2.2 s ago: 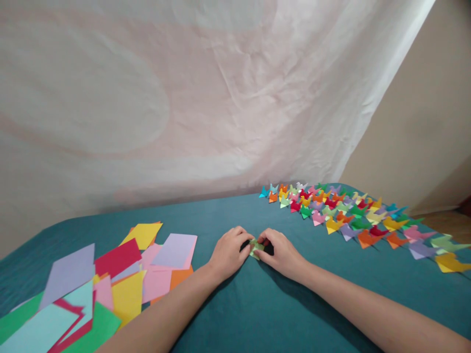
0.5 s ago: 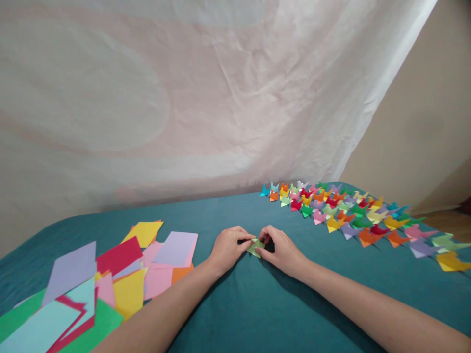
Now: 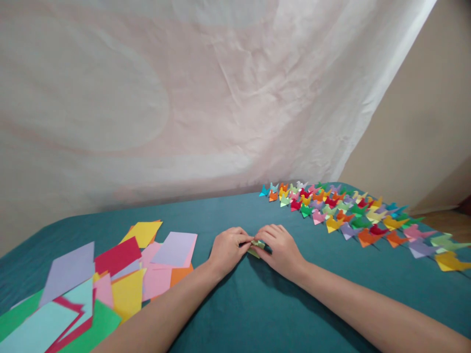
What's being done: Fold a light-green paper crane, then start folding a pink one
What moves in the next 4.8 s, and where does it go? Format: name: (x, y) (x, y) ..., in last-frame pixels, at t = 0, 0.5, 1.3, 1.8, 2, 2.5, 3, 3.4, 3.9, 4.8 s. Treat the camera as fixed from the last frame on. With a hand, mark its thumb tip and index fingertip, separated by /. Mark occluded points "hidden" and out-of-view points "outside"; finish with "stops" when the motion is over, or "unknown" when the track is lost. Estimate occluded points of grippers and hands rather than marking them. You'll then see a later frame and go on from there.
left hand: (250, 243)/(257, 242) (251, 244)/(257, 242) (250, 245)/(252, 245) (250, 245)/(249, 247) (251, 245)/(247, 248) (250, 245)/(245, 249) (250, 245)/(246, 248) (250, 245)/(245, 249) (249, 246)/(252, 246) (243, 248)/(251, 247)

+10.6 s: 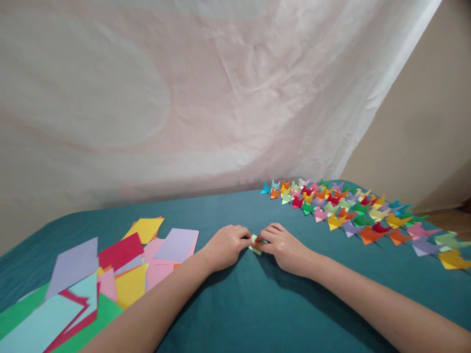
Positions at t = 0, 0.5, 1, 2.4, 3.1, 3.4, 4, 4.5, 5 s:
left hand: (246, 246)/(254, 244) (245, 246)/(253, 244) (246, 246)/(254, 245) (246, 246)/(253, 246) (251, 249)/(257, 247) (249, 250)/(258, 247) (249, 247)/(257, 245) (253, 247)/(260, 235) (252, 240)/(251, 241)
right hand: (263, 248)/(251, 249) (265, 252)/(253, 252) (275, 259)/(259, 260) (278, 253)/(252, 249) (279, 255)/(261, 262) (277, 243)/(259, 246) (260, 248)/(266, 241) (259, 248)/(264, 240) (260, 249)/(260, 244)

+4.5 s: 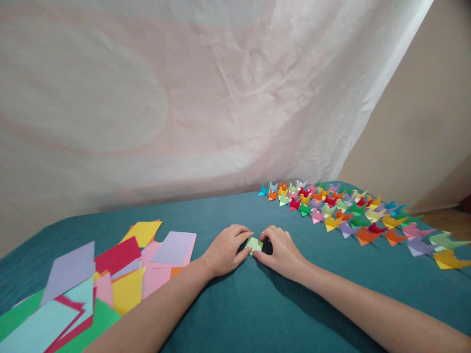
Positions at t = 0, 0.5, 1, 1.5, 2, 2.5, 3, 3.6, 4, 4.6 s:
left hand: (250, 249)/(257, 237) (249, 242)/(248, 244) (252, 247)/(253, 244) (247, 244)/(250, 246) (246, 245)/(248, 248) (246, 249)/(251, 249) (247, 248)/(252, 247) (248, 248)/(254, 243) (248, 248)/(254, 239) (251, 248)/(253, 237)
right hand: (257, 251)/(261, 242) (257, 251)/(257, 247) (263, 243)/(258, 245) (263, 244)/(260, 246) (264, 246)/(259, 248) (269, 242)/(258, 245) (267, 243)/(259, 246) (266, 245)/(259, 246) stops

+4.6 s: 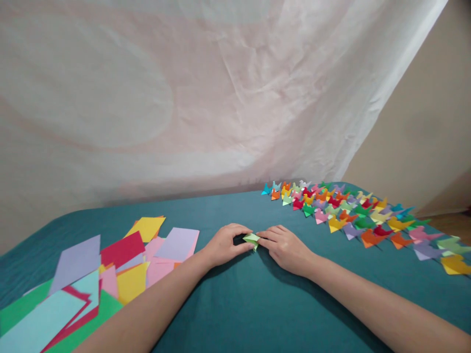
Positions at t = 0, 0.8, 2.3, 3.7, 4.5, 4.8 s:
left hand: (253, 247)/(256, 235) (249, 244)/(255, 236) (251, 241)/(253, 232) (253, 237)/(257, 235) stops
right hand: (269, 246)/(255, 243) (268, 246)/(254, 243) (254, 238)/(253, 238) stops

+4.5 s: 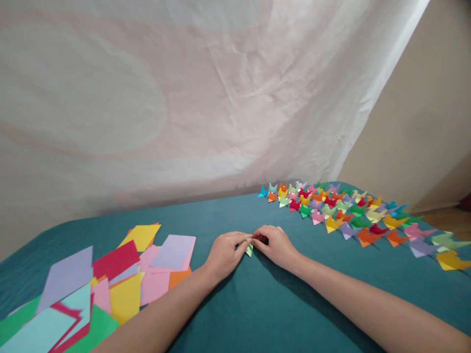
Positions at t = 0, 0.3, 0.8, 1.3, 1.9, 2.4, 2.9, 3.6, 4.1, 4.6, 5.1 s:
left hand: (251, 241)/(260, 239) (252, 241)/(260, 240) (252, 249)/(256, 239) (250, 248)/(256, 241) (249, 248)/(256, 243) (250, 248)/(256, 244) (251, 250)/(256, 245) (254, 261)/(256, 246) stops
right hand: (253, 240)/(254, 242) (253, 241)/(254, 242) (252, 240)/(253, 242) (254, 242)/(253, 243) (255, 241)/(258, 245) (259, 241)/(257, 243) (262, 243)/(255, 245) (259, 244)/(253, 246) (260, 245)/(251, 248) (257, 245)/(250, 248) (255, 250)/(251, 252)

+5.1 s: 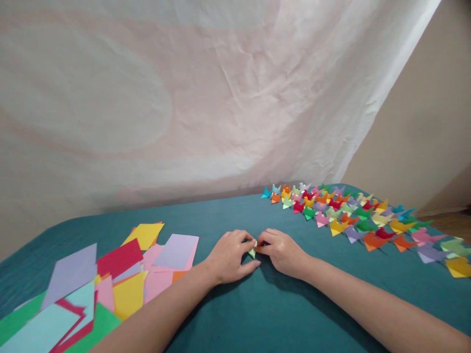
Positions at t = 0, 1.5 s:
right hand: (258, 251)/(255, 253) (267, 241)/(255, 245)

